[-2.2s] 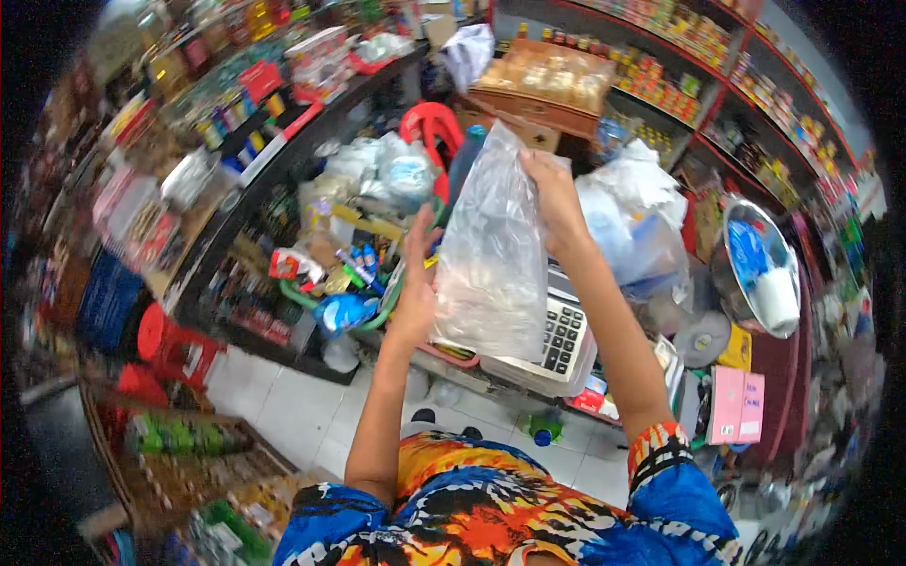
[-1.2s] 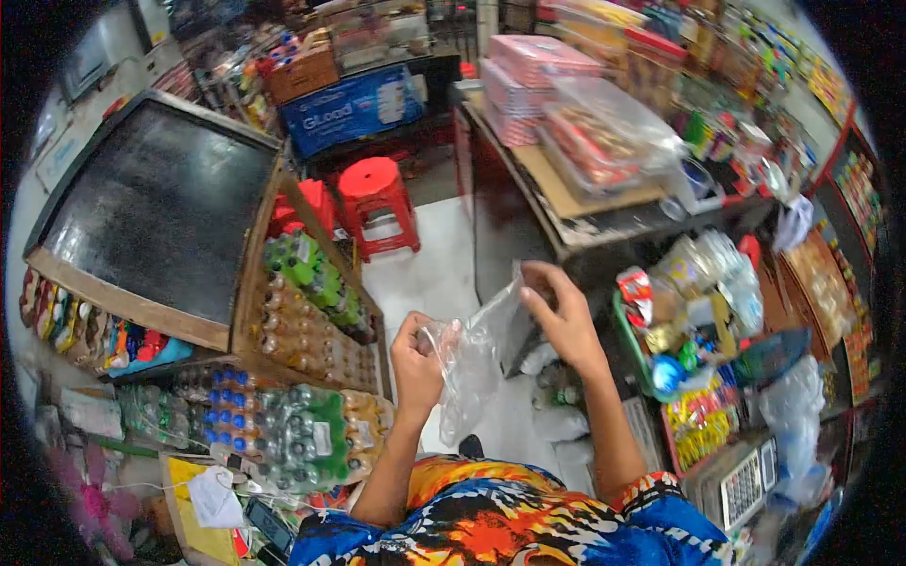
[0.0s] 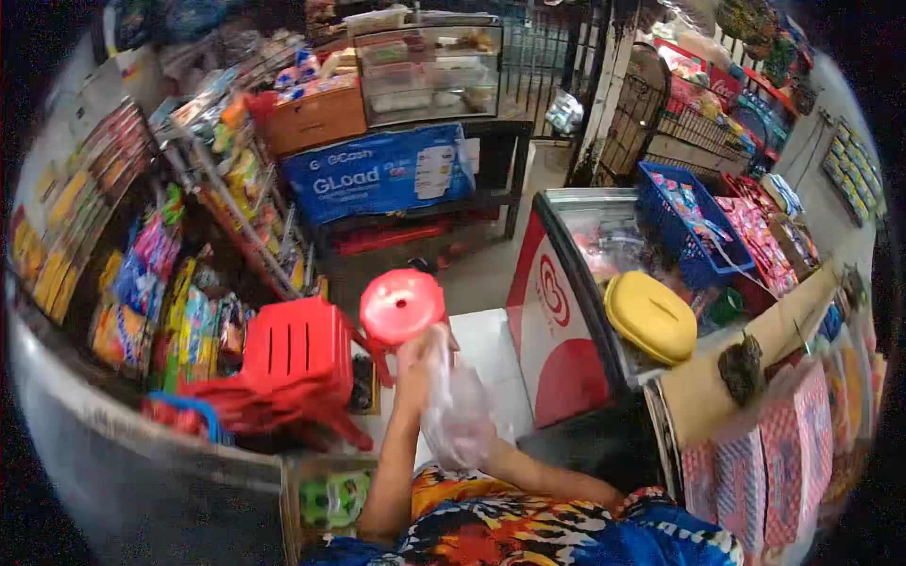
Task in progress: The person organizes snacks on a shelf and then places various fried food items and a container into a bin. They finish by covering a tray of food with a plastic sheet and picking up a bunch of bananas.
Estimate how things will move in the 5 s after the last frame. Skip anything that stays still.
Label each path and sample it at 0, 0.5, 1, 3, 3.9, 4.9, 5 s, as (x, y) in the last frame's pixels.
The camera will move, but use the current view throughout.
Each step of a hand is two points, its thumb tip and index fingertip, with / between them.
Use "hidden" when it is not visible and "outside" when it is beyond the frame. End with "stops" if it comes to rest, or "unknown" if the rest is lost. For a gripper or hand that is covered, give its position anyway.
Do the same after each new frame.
clear plastic bag: (456, 403) (456, 283) (527, 108) (548, 105) (548, 113) (523, 159) (522, 160)
left hand: (432, 342)/(443, 361) (487, 237)/(484, 247) (502, 167)/(503, 174) (495, 61)/(495, 55) (531, 89)/(532, 83) (521, 107)/(522, 105) (520, 107)/(522, 106)
right hand: (449, 405)/(432, 408) (444, 296)/(433, 288) (532, 102)/(518, 100) (540, 100)/(541, 100) (542, 107)/(544, 107) (520, 153)/(519, 155) (519, 154)/(518, 156)

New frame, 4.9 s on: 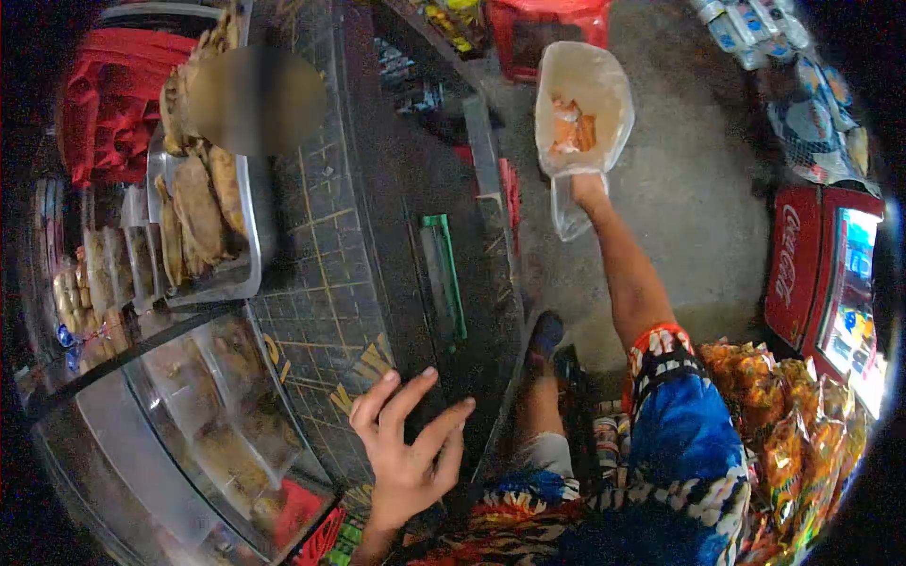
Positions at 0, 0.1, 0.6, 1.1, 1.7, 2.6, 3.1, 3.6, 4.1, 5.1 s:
clear plastic bag: (578, 201) (574, 193) (593, 257) (574, 345) outside outside outside (110, 539) hidden (92, 493)
white-lined waste bin: (583, 110) (582, 108) (589, 161) (589, 275) (550, 336) stops
sliding glass door with black handle: hidden hidden hidden hidden hidden (175, 531) (134, 469) (129, 470) (131, 477) (130, 482)
left hand: (451, 426)/(464, 406) (447, 428)/(465, 406) (447, 427)/(464, 411) (441, 441)/(452, 435) outside outside (187, 556)/(178, 563) (179, 549)/(166, 555) (177, 549)/(164, 558) (183, 544)/(170, 559)
right hand: (573, 171)/(569, 165) (570, 166)/(568, 160) (587, 237)/(585, 233) (567, 331)/(566, 321) outside/(529, 565) outside unknown

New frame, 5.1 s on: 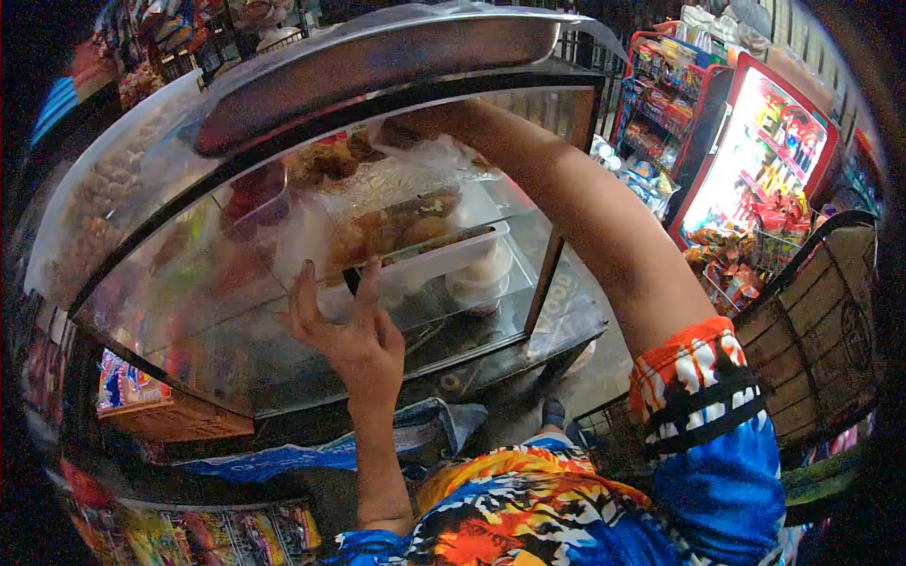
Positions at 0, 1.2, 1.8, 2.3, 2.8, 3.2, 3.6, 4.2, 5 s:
clear plastic bag: (425, 149) (661, 307) (624, 399) (608, 350) (630, 321) (578, 296) (475, 124) (459, 103) (415, 121)
sliding glass door with black handle: (243, 280) (249, 274) (239, 206) (239, 206) (239, 206) (239, 206) (306, 203) (303, 210) (312, 211)
bunch of fried rolls: (396, 134) (569, 272) (603, 377) (570, 337) hidden hidden hidden hidden hidden
bunch of fried rolls: (333, 158) (333, 158) (333, 158) (333, 158) (333, 158) (333, 158) (333, 158) (400, 120) (401, 115)
left hand: (375, 311)/(377, 264) (370, 308)/(374, 269) (455, 342)/(474, 323) (441, 284)/(459, 265) (432, 305)/(449, 283) (396, 297)/(414, 272) (439, 241)/(436, 205) (425, 250)/(430, 216) (425, 255)/(432, 219)
right hand: (368, 111)/(367, 73) (610, 319)/(625, 283) (622, 375)/(610, 369) (605, 338)/(599, 336) (624, 306)/(615, 302) (565, 309)/(557, 275) (459, 120)/(463, 108) (430, 109)/(443, 95) (389, 131)/(398, 110)

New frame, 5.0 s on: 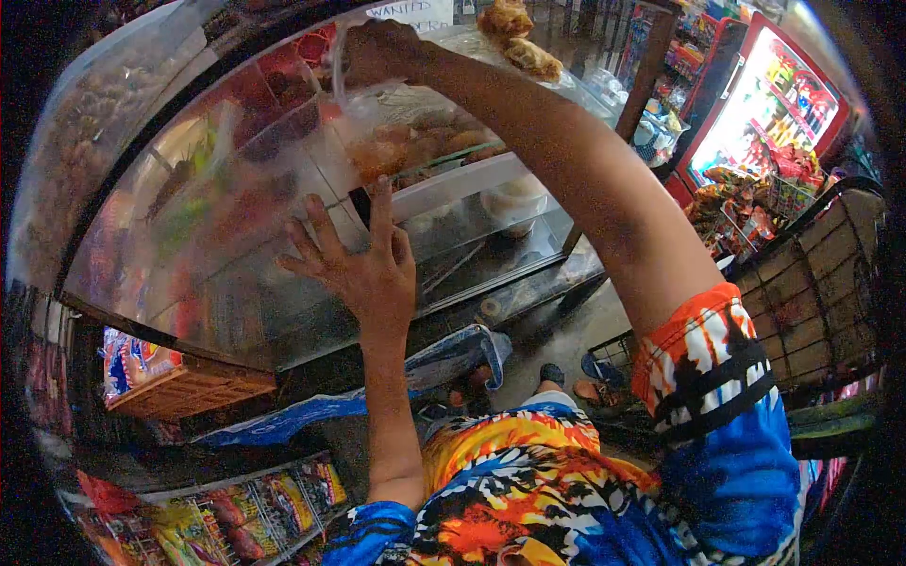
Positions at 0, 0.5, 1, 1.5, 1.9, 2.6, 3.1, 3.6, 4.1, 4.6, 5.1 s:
clear plastic bag: (371, 68) (613, 117) (669, 355) hidden hidden (572, 274) (585, 289) (620, 266) (797, 291) hidden hidden
bunch of fried rolls: (354, 64) (515, 107) (653, 333) hidden hidden hidden hidden hidden (748, 259) hidden hidden
left hand: (392, 226)/(391, 187) (389, 242)/(373, 209) (487, 351)/(506, 336) (467, 338)/(486, 320) (508, 324)/(525, 308) (539, 422)/(543, 388) outside/(536, 498) (584, 466)/(574, 394) (660, 485)/(737, 455) unknown
right hand: (339, 85)/(348, 59) (550, 122)/(543, 86) (666, 323)/(659, 319) (636, 235)/(620, 238) (616, 275)/(609, 275) (579, 287)/(574, 287) (601, 293)/(588, 293) (655, 287)/(638, 278) (807, 363)/(783, 325) unknown

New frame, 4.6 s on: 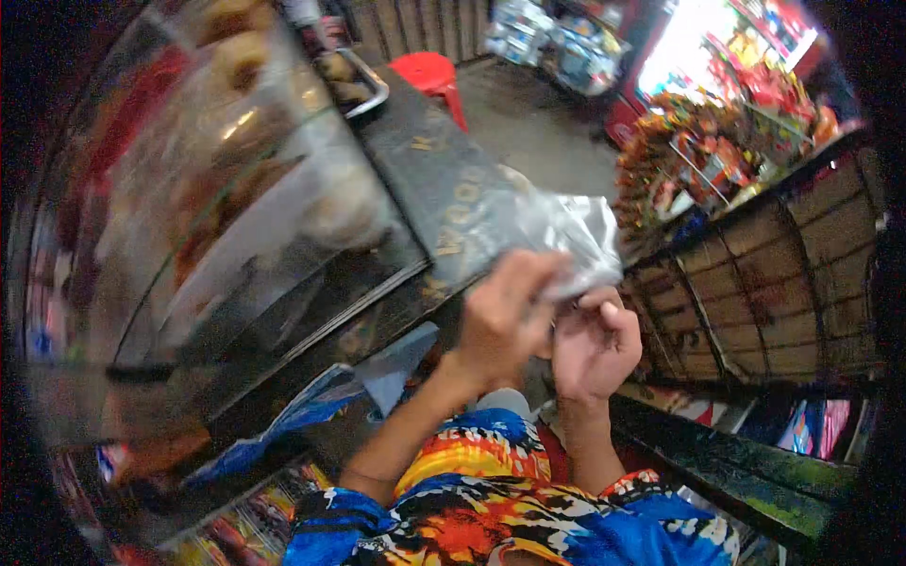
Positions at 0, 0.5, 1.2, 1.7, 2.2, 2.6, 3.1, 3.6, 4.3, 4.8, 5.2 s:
clear plastic bag: (563, 243) (307, 418) (241, 43) (238, 30) (241, 44) (190, 76) (625, 374) (590, 260) (592, 176) (117, 219) (193, 43)
pair of fried rolls: (238, 42) (238, 42) (243, 44) (218, 43) (181, 75) (134, 118) (568, 265) (557, 234) hidden hidden hidden
left hand: (542, 294)/(561, 257) (378, 519)/(372, 516) (306, 515)/(286, 516) (281, 487)/(265, 482) (283, 487)/(268, 477) (298, 479)/(291, 479) (329, 424)/(331, 411) (365, 353)/(375, 332) (345, 345)/(346, 327) (303, 417)/(301, 403) (289, 430)/(284, 418)
right hand: (613, 310)/(590, 280) (270, 379)/(280, 298) (208, 71)/(211, 44) (181, 49)/(184, 17) (194, 97)/(170, 58) (133, 129)/(131, 98) (580, 335)/(593, 303) (577, 247)/(577, 234) (612, 186)/(585, 155) (112, 267)/(105, 239) (160, 20)/(144, 25)

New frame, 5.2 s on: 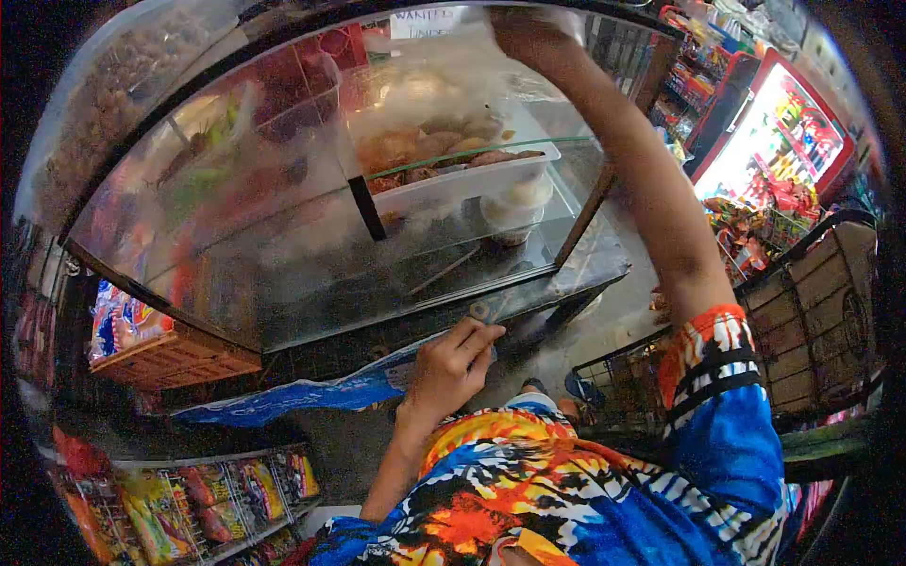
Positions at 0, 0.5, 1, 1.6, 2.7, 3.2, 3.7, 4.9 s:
clear plastic bag: (517, 31) (485, 72) (527, 49) (684, 171) (615, 256) (619, 238) (627, 215) (663, 232)
greasy clear plastic sheet: (432, 82) (412, 89) (433, 83) (568, 108) (602, 249) (605, 237) (603, 244) hidden
left hand: (486, 349)/(500, 332) (483, 350)/(496, 335) (468, 360)/(479, 345) (505, 356)/(520, 343) (530, 279)/(533, 273) (543, 275)/(543, 268) (559, 286)/(560, 279) (654, 314)/(680, 295)
right hand: outside (485, 89)/(450, 62) (527, 69)/(502, 53) (673, 170)/(672, 143) (611, 256)/(610, 255) (615, 237)/(612, 235) (626, 219)/(619, 207) (686, 196)/(647, 184)

